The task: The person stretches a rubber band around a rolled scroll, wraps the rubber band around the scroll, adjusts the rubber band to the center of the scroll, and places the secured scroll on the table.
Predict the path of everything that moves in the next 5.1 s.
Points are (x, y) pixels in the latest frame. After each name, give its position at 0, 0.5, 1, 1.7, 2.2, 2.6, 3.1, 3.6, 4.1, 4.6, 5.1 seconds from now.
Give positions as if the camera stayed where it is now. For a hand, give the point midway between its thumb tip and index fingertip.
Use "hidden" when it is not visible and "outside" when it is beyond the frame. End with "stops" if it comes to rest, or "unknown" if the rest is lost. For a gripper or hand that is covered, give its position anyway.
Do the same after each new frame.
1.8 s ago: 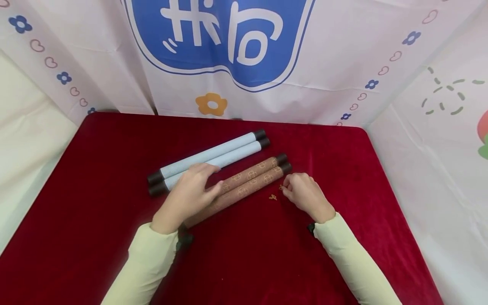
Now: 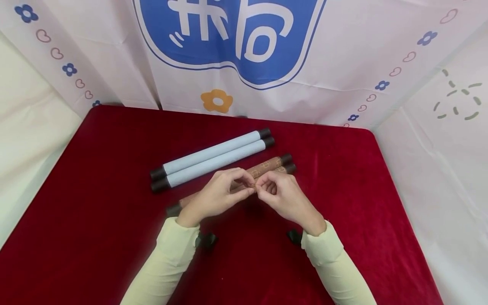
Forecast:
tan rubber band: (255, 187) (255, 185) (255, 181) (259, 181) (253, 197) (258, 186) (253, 179) (246, 183) (252, 185) (251, 186) (259, 187)
left hand: (248, 188) (240, 187) (235, 185) (234, 177) (249, 189) (233, 182) (233, 182) (235, 185) (245, 187) (245, 185) (243, 184)
right hand: (252, 189) (258, 188) (264, 182) (266, 179) (256, 188) (266, 182) (259, 181) (242, 187) (240, 184) (236, 184) (245, 186)

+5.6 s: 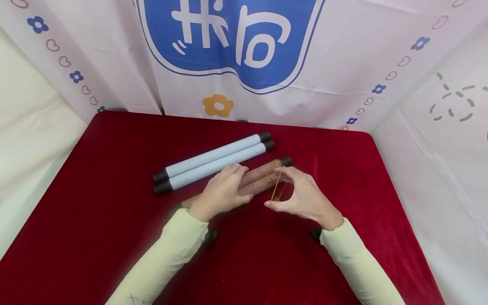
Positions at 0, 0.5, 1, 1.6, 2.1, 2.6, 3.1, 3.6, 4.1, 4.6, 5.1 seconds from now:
brown patterned scroll: (233, 191) (233, 192) (233, 189) (227, 197) (226, 197) (227, 200) (222, 199) (218, 197) (217, 194) stops
tan rubber band: (277, 188) (287, 188) (295, 183) (290, 178) (284, 182) (281, 189) (279, 184) (272, 181) (271, 172) (271, 176) (257, 177)
left hand: (243, 184) (248, 187) (247, 185) (241, 193) (242, 196) (242, 199) (238, 194) (236, 191) (233, 187) (234, 187) (253, 178)
right hand: (264, 187) (273, 189) (283, 182) (276, 178) (268, 184) (271, 187) (274, 171) (259, 184) (264, 189) (264, 187) (252, 180)

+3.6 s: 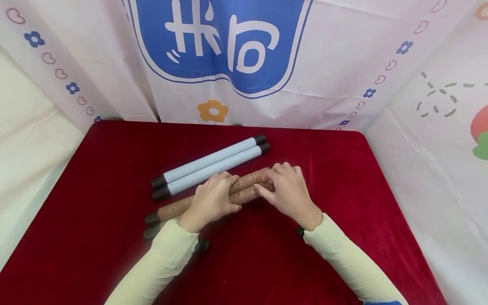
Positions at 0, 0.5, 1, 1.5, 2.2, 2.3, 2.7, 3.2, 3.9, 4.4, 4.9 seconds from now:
brown patterned scroll: (216, 199) (214, 196) (215, 198) (212, 197) (214, 163) (211, 164) (214, 183) (212, 187) (224, 194) (225, 198) (225, 200)
tan rubber band: (267, 181) (266, 173) (266, 176) (253, 177) (255, 162) (252, 162) (254, 170) (264, 166) (266, 174) (263, 179) (266, 181)
left hand: (233, 193) (230, 189) (231, 189) (249, 180) (236, 152) (237, 150) (252, 156) (242, 151) (253, 165) (265, 170) (272, 185)
right hand: (255, 185) (260, 189) (260, 187) (248, 181) (260, 187) (255, 192) (233, 204) (276, 184) (278, 174) (270, 161) (275, 162)

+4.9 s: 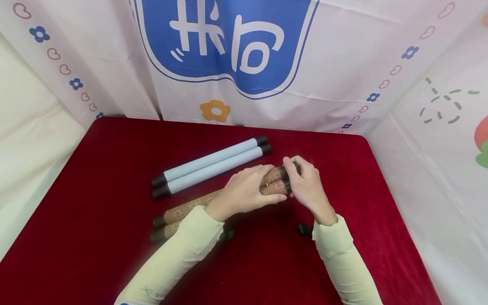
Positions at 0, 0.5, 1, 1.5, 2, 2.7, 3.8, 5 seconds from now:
brown patterned scroll: (226, 200) (227, 200) (227, 201) (227, 201) (229, 199) (230, 198) (230, 198) (206, 176)
tan rubber band: (267, 182) (261, 186) (258, 187) (253, 190) (251, 190) (243, 193) (233, 197) (207, 175)
left hand: (273, 187) (266, 186) (255, 188) (252, 190) (254, 191) (243, 195) (235, 199) (203, 183)

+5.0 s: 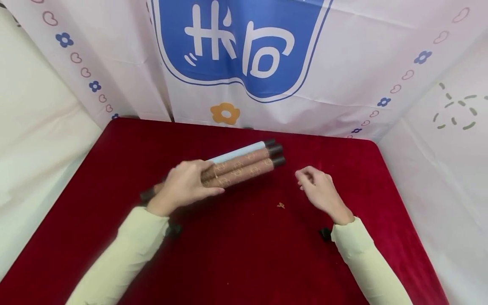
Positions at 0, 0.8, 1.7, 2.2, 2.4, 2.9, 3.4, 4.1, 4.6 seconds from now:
brown patterned scroll: (215, 176) (184, 149) stops
tan rubber band: (217, 175) (189, 145) (191, 149) stops
tan rubber band: (281, 205) (281, 205) (280, 208) (274, 194) (270, 189) (260, 191) (257, 192) (255, 195) (261, 196)
left hand: (212, 183) (184, 147) (185, 146) (207, 142) (228, 162) (253, 192) (245, 194) (249, 192) (251, 195)
right hand: (289, 174) (275, 202) (273, 208) (268, 194) (264, 190) (253, 190) stops

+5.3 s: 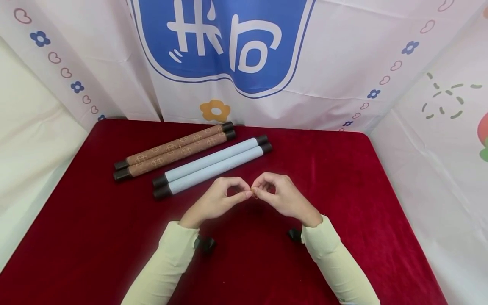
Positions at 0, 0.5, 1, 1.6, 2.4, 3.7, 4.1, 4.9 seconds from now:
tan rubber band: (254, 195) (252, 186) (248, 163) (254, 194) (252, 192) (249, 182) (251, 184) (254, 184)
right hand: (246, 191) (255, 183) (282, 165) (252, 194) (259, 192) (237, 177) (245, 169) (243, 170)

